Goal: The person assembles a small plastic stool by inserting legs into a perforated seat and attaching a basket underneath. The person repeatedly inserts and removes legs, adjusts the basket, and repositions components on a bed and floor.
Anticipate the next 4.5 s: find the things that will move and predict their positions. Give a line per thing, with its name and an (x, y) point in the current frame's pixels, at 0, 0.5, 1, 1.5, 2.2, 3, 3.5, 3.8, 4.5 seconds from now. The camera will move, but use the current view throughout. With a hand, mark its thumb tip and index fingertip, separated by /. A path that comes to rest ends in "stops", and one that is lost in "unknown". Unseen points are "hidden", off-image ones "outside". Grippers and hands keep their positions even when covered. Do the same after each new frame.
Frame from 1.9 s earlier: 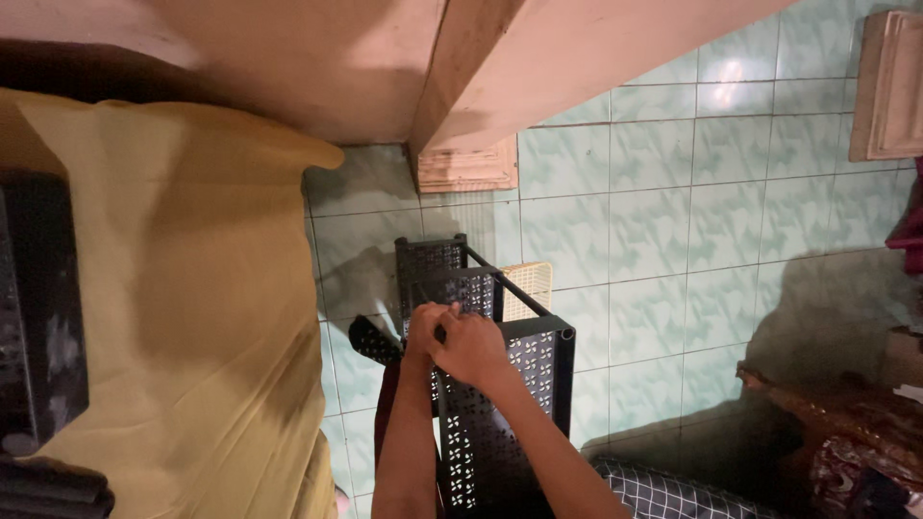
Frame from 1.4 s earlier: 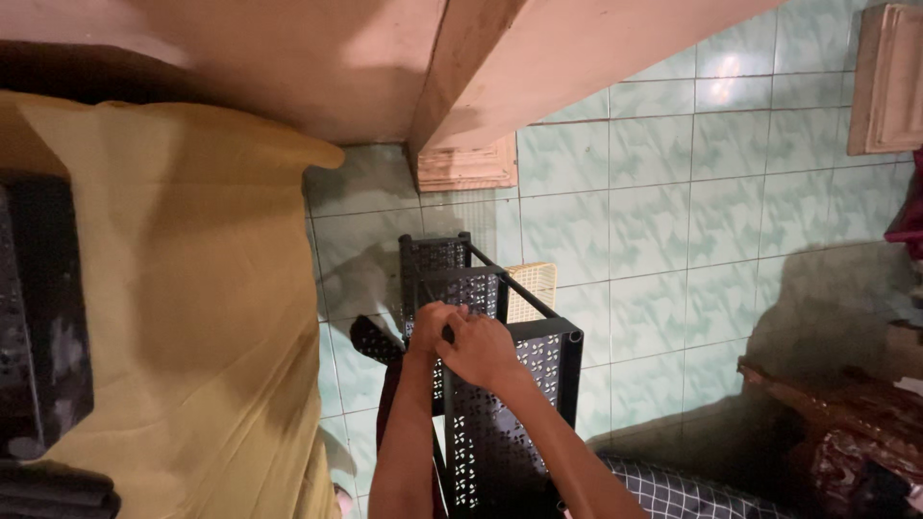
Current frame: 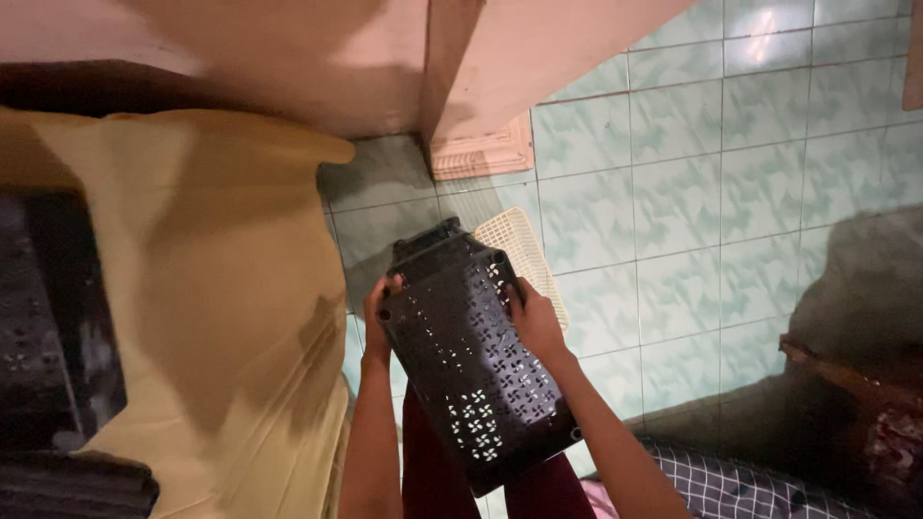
black perforated plastic tray: (479, 360) (501, 348) (504, 342) (506, 352) (525, 377) (501, 367) (499, 379) (477, 374) (363, 417)
cream plastic lattice basket: (522, 267) (502, 229) (470, 218) (459, 229) (461, 252) (451, 242) (418, 242) stops
black plastic rack with legs: (433, 242) (418, 251) (526, 259) (506, 271) (501, 297) (504, 272) (489, 268) stops
left hand: (396, 278)/(397, 297) (406, 349)/(403, 326) (413, 382)/(415, 347) (397, 334)/(398, 289) (436, 352)/(430, 342) (426, 340)/(426, 325) (379, 377)/(386, 348) (421, 423)/(399, 389) outside
right hand: (510, 289)/(511, 289) (480, 268)/(482, 258) (443, 279)/(435, 267) (398, 329)/(416, 292) (399, 363)/(406, 349) (363, 367)/(372, 358) (365, 342)/(380, 334) (322, 405)/(330, 360) (460, 271)/(452, 246)

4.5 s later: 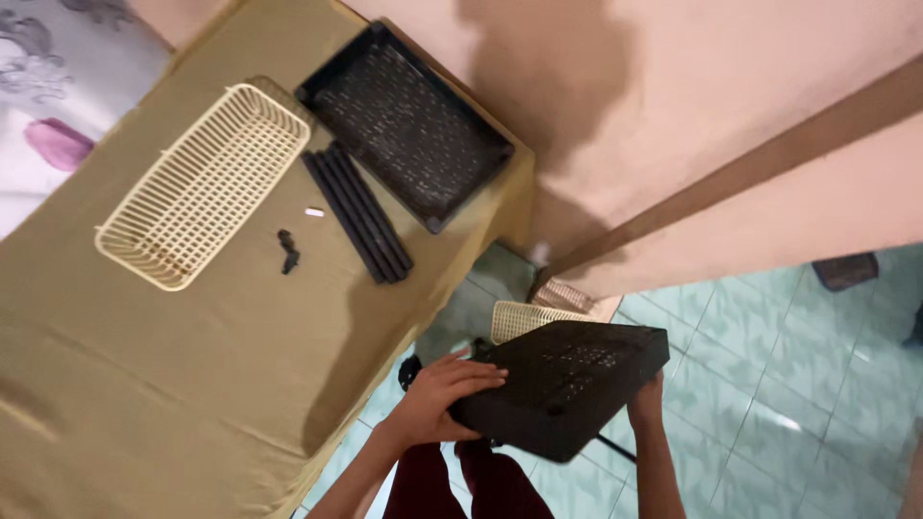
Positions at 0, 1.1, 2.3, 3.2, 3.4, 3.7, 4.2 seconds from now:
black perforated plastic tray: (565, 381) (529, 273) (413, 147) (416, 117) (416, 120) (419, 111) (422, 125)
left hand: (478, 428)/(495, 378) (412, 192)/(415, 147) (313, 94)/(318, 75) (303, 91)/(304, 76) (303, 89)/(304, 75) (300, 79)/(302, 67) (314, 103)/(314, 85)
right hand: (637, 351)/(635, 337) (645, 311)/(656, 309) (467, 238)/(504, 215) (503, 186)/(522, 164) (500, 186)/(520, 170) (499, 194)/(519, 178) (499, 196)/(516, 177)

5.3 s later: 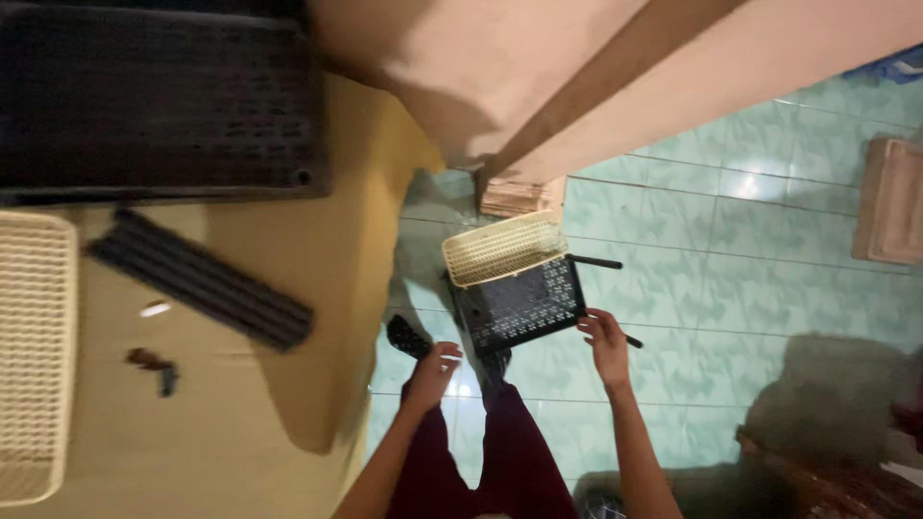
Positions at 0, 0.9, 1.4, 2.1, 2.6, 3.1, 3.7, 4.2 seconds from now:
cream plastic lattice basket: (505, 248) (503, 272) (506, 265) (491, 282) (403, 340) (161, 345) outside outside
left hand: (456, 358)/(455, 342) (456, 305)/(444, 292) (456, 291)/(450, 289) (406, 355)/(393, 339) (296, 475)/(287, 448) outside/(51, 501) outside outside
right hand: (592, 320)/(587, 311) (560, 272)/(570, 255) (563, 263)/(577, 250) (589, 274)/(590, 258) (505, 318)/(500, 297) (228, 303)/(240, 284) outside (16, 233)/outside

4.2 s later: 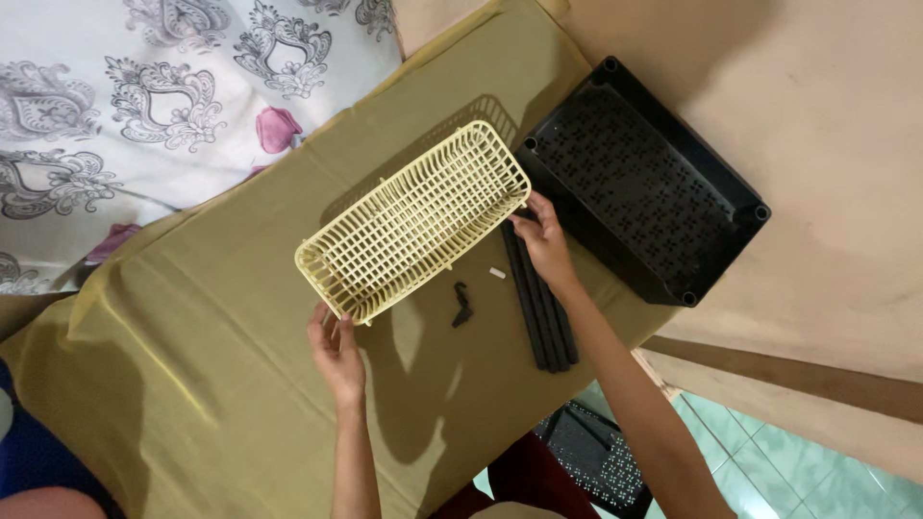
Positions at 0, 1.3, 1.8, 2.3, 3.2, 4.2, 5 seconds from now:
black plastic rack with legs: (591, 456) (591, 456) (614, 494) (606, 482) (589, 469) (583, 491) (613, 482)
left hand: (344, 318)/(326, 304) outside outside outside (552, 498)/(544, 487) outside outside
right hand: (522, 222)/(526, 192) outside outside outside outside outside outside

